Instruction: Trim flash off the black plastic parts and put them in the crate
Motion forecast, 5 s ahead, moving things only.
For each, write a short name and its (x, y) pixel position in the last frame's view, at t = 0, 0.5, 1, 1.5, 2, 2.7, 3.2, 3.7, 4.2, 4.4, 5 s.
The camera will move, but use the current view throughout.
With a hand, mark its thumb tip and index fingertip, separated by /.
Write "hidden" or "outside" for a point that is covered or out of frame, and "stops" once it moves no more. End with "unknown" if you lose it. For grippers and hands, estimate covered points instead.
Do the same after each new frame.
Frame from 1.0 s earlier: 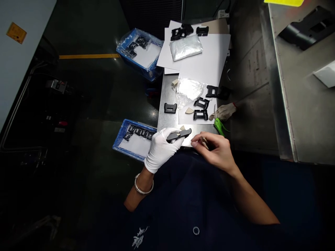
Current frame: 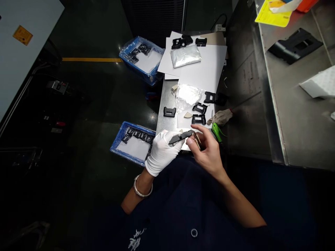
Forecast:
black plastic part: (181, 137) (180, 139) (182, 140) (183, 139) (179, 133) (183, 133) (187, 140) (187, 139) (187, 138) (187, 137) (190, 137)
thin metal trimming knife: (197, 140) (188, 148) (214, 134) (223, 138) (189, 145) (207, 138) (209, 141) (212, 142) (212, 142) (211, 142) (213, 139)
left hand: (183, 139)/(183, 134) (181, 143)/(182, 136) (184, 142)/(183, 138) (185, 142)/(184, 137) (180, 137)/(182, 131) (170, 134)/(182, 136) (174, 139)/(185, 141) (175, 142)/(189, 142) (176, 140)/(189, 141) (177, 139)/(190, 140) (181, 138)/(187, 138)
right hand: (187, 140)/(190, 128) (192, 145)/(181, 141) (206, 133)/(204, 137) (211, 137)/(213, 141) (194, 148)/(190, 139) (198, 138)/(196, 134) (193, 141)/(191, 136) (196, 145)/(195, 140) stops

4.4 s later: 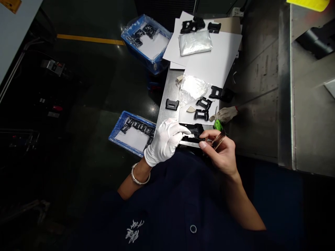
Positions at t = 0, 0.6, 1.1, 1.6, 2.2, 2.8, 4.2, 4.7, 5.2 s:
black plastic part: (192, 132) (194, 133) (186, 137) (188, 135) (193, 135) (188, 135) (208, 122) stops
thin metal trimming knife: (218, 139) (219, 137) (205, 138) (207, 135) (215, 133) (210, 133) (215, 116) stops
left hand: (181, 134)/(194, 136) (185, 133)/(191, 134) (189, 139)/(186, 145) (191, 138)/(190, 142) (193, 138)/(195, 141) (191, 137)/(192, 136) (213, 122)/(213, 119) (210, 121)/(209, 122) (210, 121)/(209, 122)
right hand: (200, 143)/(200, 139) (199, 140)/(199, 136) (193, 142)/(194, 140) (194, 137)/(195, 139) (200, 138)/(200, 137) (204, 129)/(200, 130) (219, 116)/(218, 115) (215, 118)/(212, 119) (213, 118)/(208, 118)

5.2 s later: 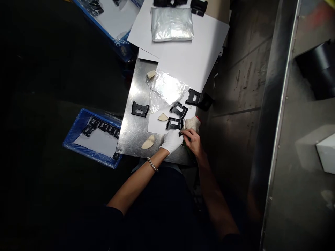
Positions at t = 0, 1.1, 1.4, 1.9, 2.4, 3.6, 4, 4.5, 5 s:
black plastic part: (181, 135) (181, 134) (180, 134) (180, 135) (179, 134) (126, 179) (108, 193) (102, 204) (104, 208)
left hand: (181, 135)/(181, 135) (181, 135)/(181, 135) (180, 135)/(181, 135) (182, 136)/(182, 137) (180, 136)/(181, 137) (125, 192)/(134, 176) (100, 187)/(106, 192) (102, 194)/(94, 200) (104, 213)/(107, 204)
right hand: (184, 134)/(180, 133) (184, 134)/(179, 133) (184, 135)/(179, 133) (184, 135)/(179, 133) (183, 135)/(178, 133) (140, 179)/(138, 171) (115, 198)/(115, 191) (106, 210)/(104, 206) (112, 218)/(114, 206)

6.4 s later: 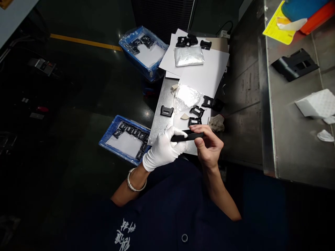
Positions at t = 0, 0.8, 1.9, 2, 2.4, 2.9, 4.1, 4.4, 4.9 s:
black plastic part: (187, 136) (187, 136) (189, 135) (187, 135) (189, 139) (180, 140) (160, 150) (158, 151) (152, 155)
green air blow gun: (211, 134) (211, 134) (211, 134) (211, 134) (211, 134) (212, 136) (190, 156) stops
left hand: (184, 139)/(184, 137) (185, 141)/(181, 137) (185, 134)/(191, 137) (187, 136)/(190, 135) (190, 139)/(193, 138) (186, 143)/(185, 141) (161, 152)/(162, 149) (158, 153)/(159, 151) (154, 159)/(152, 157)
right hand: (194, 138)/(193, 133) (194, 137)/(192, 132) (193, 136)/(192, 132) (193, 136)/(191, 132) (194, 141)/(192, 136) (206, 141)/(212, 136) (187, 160)/(194, 162) stops

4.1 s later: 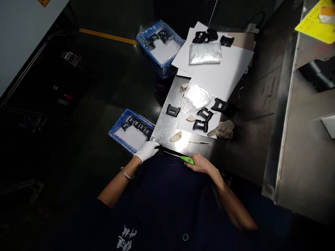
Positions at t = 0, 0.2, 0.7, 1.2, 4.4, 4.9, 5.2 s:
black plastic part: (159, 149) (158, 148) (150, 152) (150, 144) (147, 108) (147, 104) (148, 104)
green air blow gun: (187, 160) (187, 159) (186, 161) (182, 161) (204, 148) stops
left hand: (160, 150)/(162, 147) (157, 151)/(159, 149) (151, 156)/(150, 154) (155, 141)/(152, 147) (149, 108)/(150, 114) (150, 105)/(152, 102) (151, 105)/(153, 102)
right hand: (184, 163)/(192, 166) (184, 164)/(192, 167) (184, 166)/(192, 168) (180, 164)/(188, 166) (190, 103)/(193, 101) (192, 106)/(195, 104) (196, 104)/(197, 104)

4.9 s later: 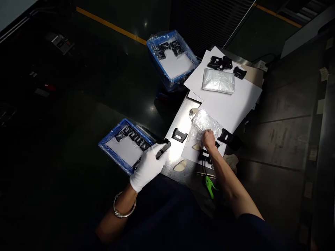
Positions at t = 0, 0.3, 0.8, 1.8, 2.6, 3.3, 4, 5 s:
black plastic part: (163, 149) (164, 148) (164, 151) (160, 154) (155, 160) (152, 164) hidden (201, 178)
small clear plastic bag: (205, 125) (206, 124) (206, 125) (204, 123) (204, 124) (203, 130) (197, 174) (210, 193)
left hand: (168, 152)/(169, 146) (168, 151)/(170, 145) (168, 155)/(171, 148) (164, 158)/(165, 150) (160, 164)/(162, 157) (157, 166)/(158, 158) unknown
right hand: (200, 134)/(203, 132) (204, 133)/(205, 133) (205, 133)/(207, 132) (204, 135)/(207, 132) (204, 137)/(204, 133) (202, 133)/(204, 134) (198, 167)/(199, 171) (210, 192)/(209, 189)

